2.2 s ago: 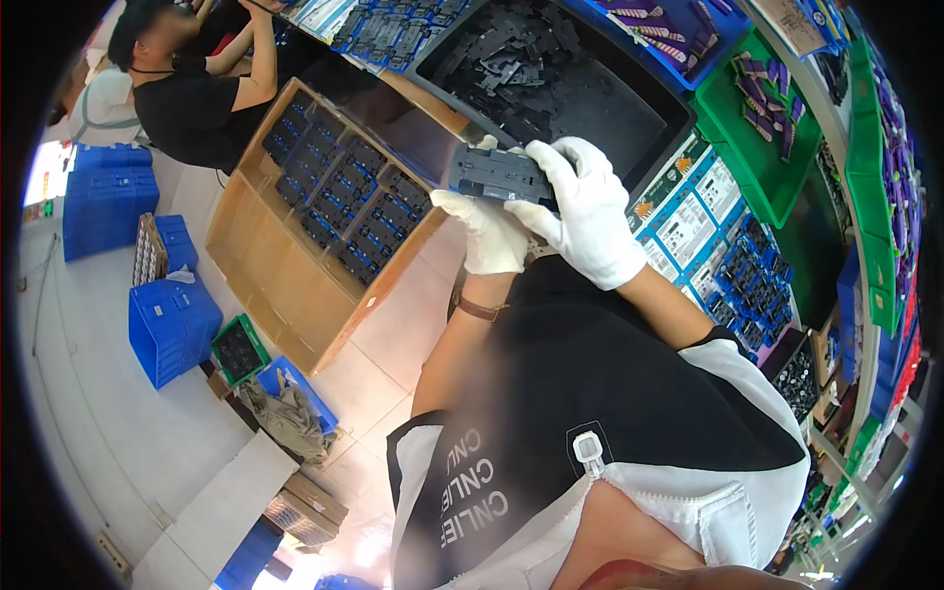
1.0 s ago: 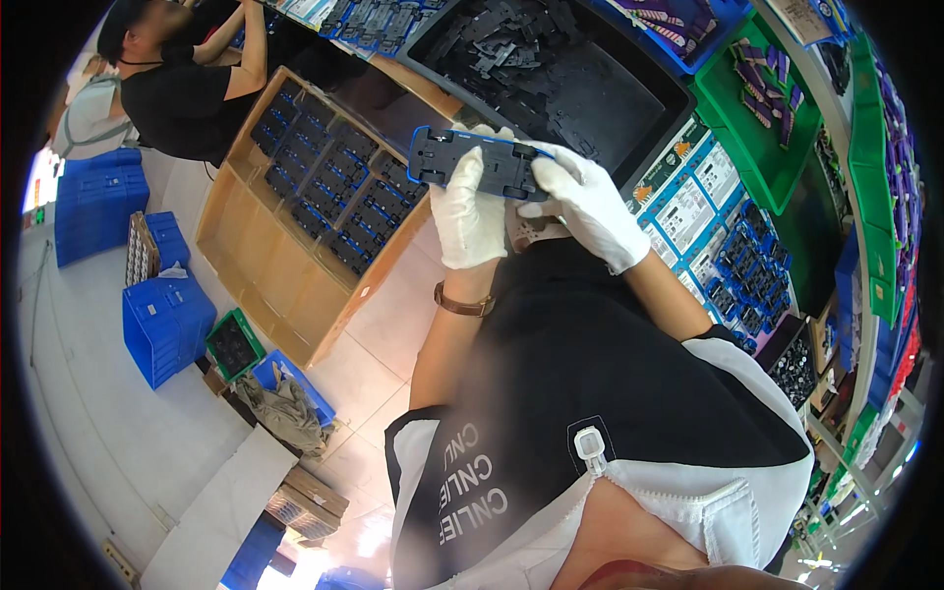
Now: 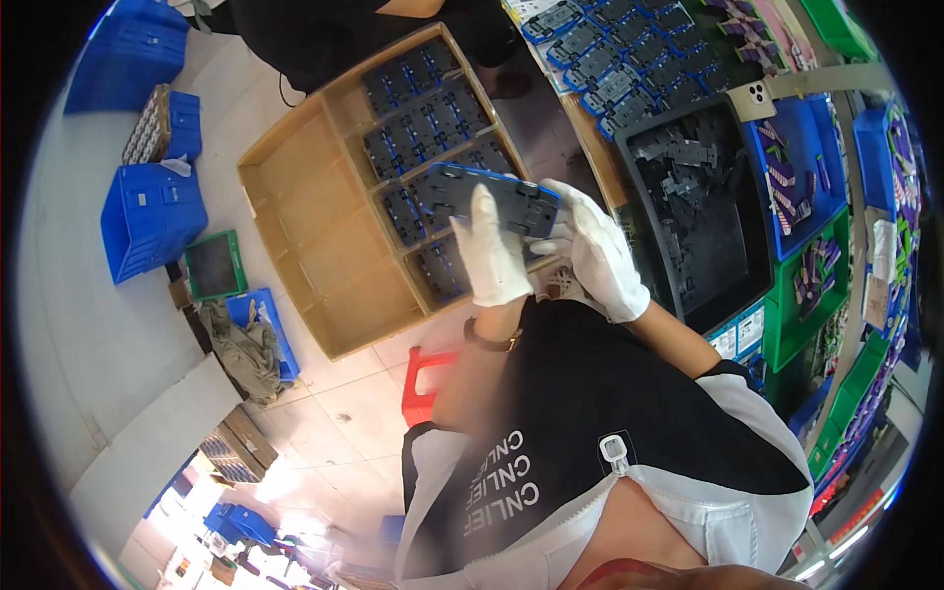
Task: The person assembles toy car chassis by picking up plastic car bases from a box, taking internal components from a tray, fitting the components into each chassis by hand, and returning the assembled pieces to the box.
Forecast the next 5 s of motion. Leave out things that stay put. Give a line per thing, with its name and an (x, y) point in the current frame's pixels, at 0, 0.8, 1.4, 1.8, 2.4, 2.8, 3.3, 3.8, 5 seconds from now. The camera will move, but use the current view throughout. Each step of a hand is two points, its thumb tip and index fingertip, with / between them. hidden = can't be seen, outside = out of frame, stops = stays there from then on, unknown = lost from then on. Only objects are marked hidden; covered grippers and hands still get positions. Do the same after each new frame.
blue toy car chassis: (491, 199) (473, 137) (468, 126) (477, 130) (470, 127) (463, 126) (460, 127) (460, 117) (506, 217)
left hand: (479, 193)/(479, 178) (471, 133)/(458, 123) (425, 112)/(436, 103) (453, 120)/(449, 111) (449, 119)/(444, 116) (440, 119)/(434, 117) (439, 122)/(432, 121) (450, 112)/(441, 104) (516, 229)/(483, 196)
right hand: (575, 212)/(549, 188) (517, 139)/(515, 123) (509, 135)/(518, 116) (523, 132)/(527, 116) (507, 127)/(514, 111) (503, 120)/(505, 108) (506, 117)/(504, 108) (497, 133)/(502, 112) (528, 225)/(510, 207)

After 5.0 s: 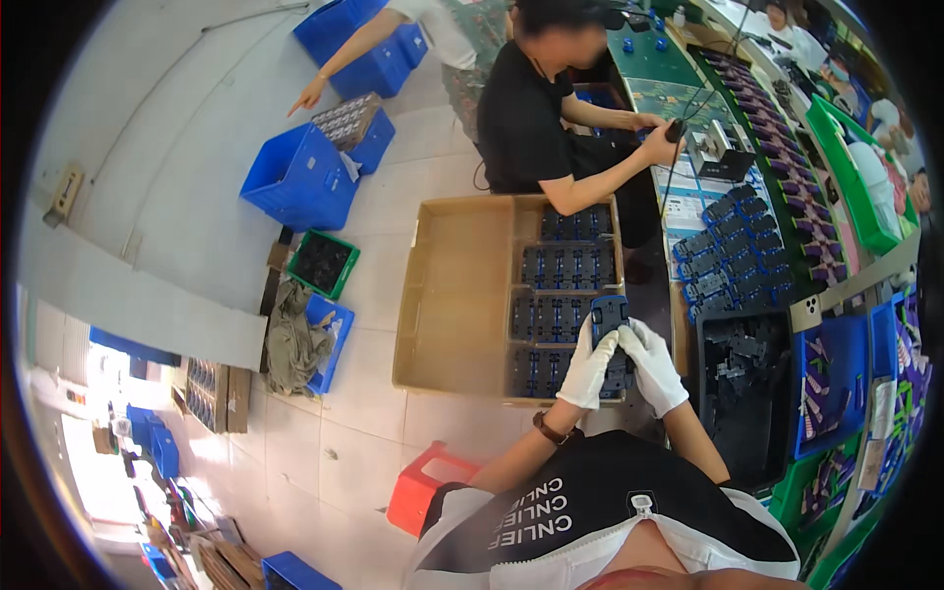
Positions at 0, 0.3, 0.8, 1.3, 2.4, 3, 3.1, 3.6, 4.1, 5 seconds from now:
blue toy car chassis: (611, 327) (594, 372) (588, 405) (604, 405) (599, 418) (598, 397) (584, 386) (564, 378) (566, 347) (515, 229)
left hand: (614, 337)/(601, 312) (596, 368)/(579, 342) (596, 398)/(581, 370) (610, 399)/(602, 372) (604, 417)/(595, 399) (602, 398)/(590, 383) (588, 397)/(576, 379) (570, 387)/(559, 367) (561, 349)/(554, 333) (524, 229)/(518, 228)
right hand: (624, 334)/(615, 324) (602, 366)/(587, 357) (598, 386)/(586, 387) (611, 389)/(597, 389) (603, 410)/(595, 408) (600, 393)/(594, 380) (589, 392)/(584, 373) (577, 383)/(570, 354) (582, 354)/(585, 326) (677, 362)/(673, 362)

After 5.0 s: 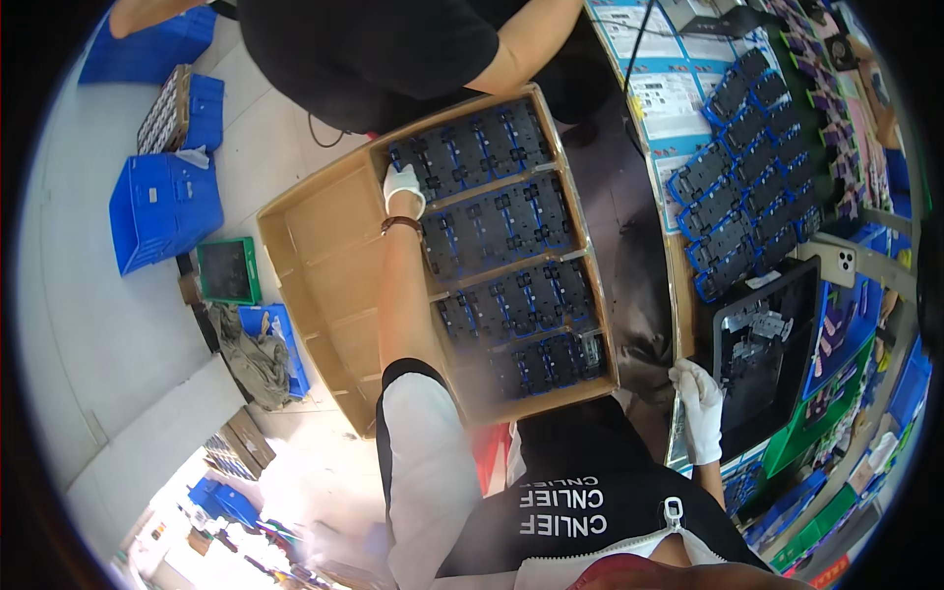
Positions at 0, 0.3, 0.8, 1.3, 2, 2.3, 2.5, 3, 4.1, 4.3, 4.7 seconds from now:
blue toy car chassis: hidden hidden (681, 536) (665, 517) (725, 504) (692, 514) (668, 519) (699, 503) (698, 506) (708, 506) (715, 508)
left hand: (415, 160)/(406, 156) (403, 181)/(399, 178) (511, 258)/(504, 236) (703, 425)/(700, 410) (713, 493)/(725, 450) (652, 483)/(675, 442) (605, 483)/(641, 448) (664, 457)/(685, 437) (672, 460)/(692, 445) (685, 460)/(707, 446) (697, 459)/(724, 452)
right hand: (686, 377)/(680, 367) (681, 395)/(679, 381) (665, 506)/(661, 506) (645, 516)/(644, 514) (709, 479)/(703, 470) (764, 376)/(775, 360) (755, 324)/(775, 300) (760, 404)/(751, 399) (744, 390)/(761, 381) (741, 376)/(758, 366) (765, 395)/(778, 383)

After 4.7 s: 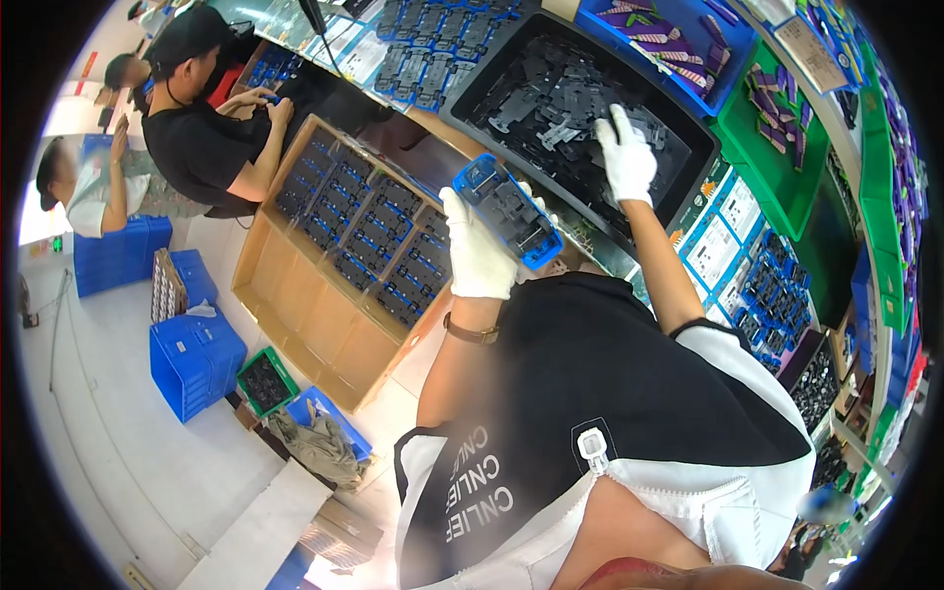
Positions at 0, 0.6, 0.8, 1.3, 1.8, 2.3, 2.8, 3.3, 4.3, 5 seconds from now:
blue toy car chassis: (507, 211) (507, 188) (508, 191) (499, 196) (495, 205) (475, 208) (494, 201) (431, 232) (400, 316) (388, 322)
black plastic base plate: (634, 127) (513, 185) (510, 185) (499, 195) (497, 202) (480, 204) (499, 198) (438, 230) (403, 314) (388, 322)
left hand: (440, 190)/(504, 173) (448, 189)/(501, 160) (475, 188)/(507, 165) (483, 178)/(487, 167) (473, 187)/(473, 178) (455, 192)/(456, 186) (478, 189)/(471, 178) (416, 223)/(421, 214) (392, 314)/(387, 308) (394, 326)/(388, 315)
right hand: (600, 125)/(613, 108) (526, 224)/(530, 184) (524, 226)/(526, 185) (560, 213)/(558, 184) (533, 230)/(535, 187) (518, 233)/(523, 182) (542, 204)/(534, 183) (472, 234)/(468, 210) (447, 290)/(439, 261) (571, 257)/(569, 246)

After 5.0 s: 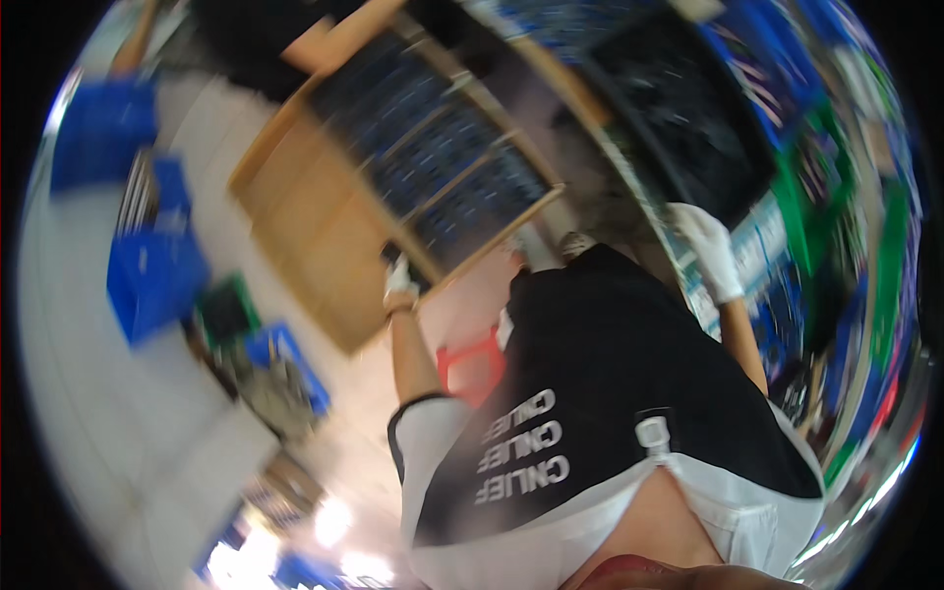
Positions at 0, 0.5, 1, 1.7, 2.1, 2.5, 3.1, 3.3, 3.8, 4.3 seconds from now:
blue toy car chassis: (401, 265) (370, 266) (382, 269) (407, 274) stops
black plastic base plate: (401, 265) (370, 266) (382, 269) (407, 274) stops
blue toy car chassis: hidden (767, 326) (755, 323) (751, 274) (754, 274) (725, 239) (757, 227) (759, 225) (752, 214) (744, 207)
black plastic base plate: hidden hidden hidden hidden hidden hidden (726, 118) (733, 135) (744, 132) (773, 180)
left hand: (409, 270)/(401, 258) (375, 261)/(361, 261) (470, 156)/(463, 148) (680, 194)/(686, 217) (701, 213)/(709, 247) (671, 194)/(694, 221) (668, 175)/(704, 186) (678, 173)/(707, 184) (675, 163)/(696, 174) (649, 162)/(686, 160)
right hand: (674, 220)/(667, 210) (720, 312)/(708, 310) (742, 305)/(735, 300) (720, 298)/(707, 302) (739, 261)/(731, 257) (699, 164)/(699, 144) (722, 127)/(716, 117) (735, 133)/(727, 124) (727, 142)/(748, 126) (732, 209)/(756, 156)

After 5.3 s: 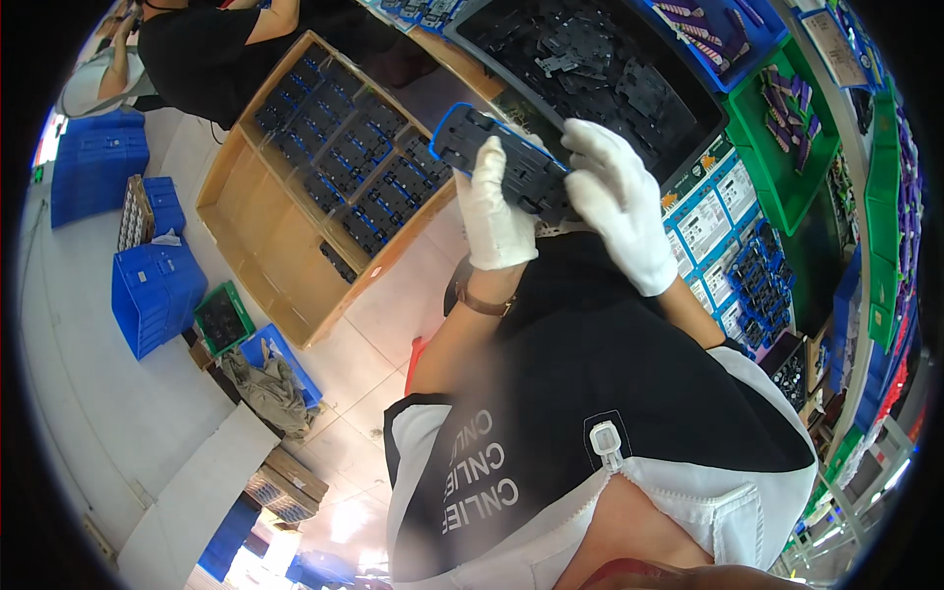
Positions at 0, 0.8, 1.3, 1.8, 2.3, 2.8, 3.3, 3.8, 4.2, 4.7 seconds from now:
blue toy car chassis: (501, 162) (490, 161) (415, 169) (309, 289) (326, 278) (338, 273) stops
black plastic base plate: (501, 165) (490, 162) (415, 170) (309, 289) (326, 278) (338, 273) stops
blue toy car chassis: hidden hidden hidden hidden hidden (741, 263) (725, 232) (552, 145) (533, 159) (549, 147)
black plastic base plate: hidden hidden hidden hidden hidden (650, 91) (650, 91) (650, 91) (635, 82) (637, 109)
left hand: (494, 144)/(494, 120) (469, 146)/(473, 129) (404, 166)/(398, 155) (328, 282)/(323, 281) (336, 285)/(330, 279) (295, 233)/(288, 231) (558, 117)/(580, 124) (473, 125)/(540, 108) (455, 139)/(514, 123) (467, 122)/(535, 112)
right hand: (572, 181)/(575, 131) (534, 192)/(530, 161) (461, 186)/(469, 156) (505, 157)/(503, 146) (561, 201)/(566, 192) (729, 285)/(705, 278) (714, 258)/(699, 267) (642, 134)/(646, 135) (634, 112)/(644, 111) (627, 128)/(649, 85)

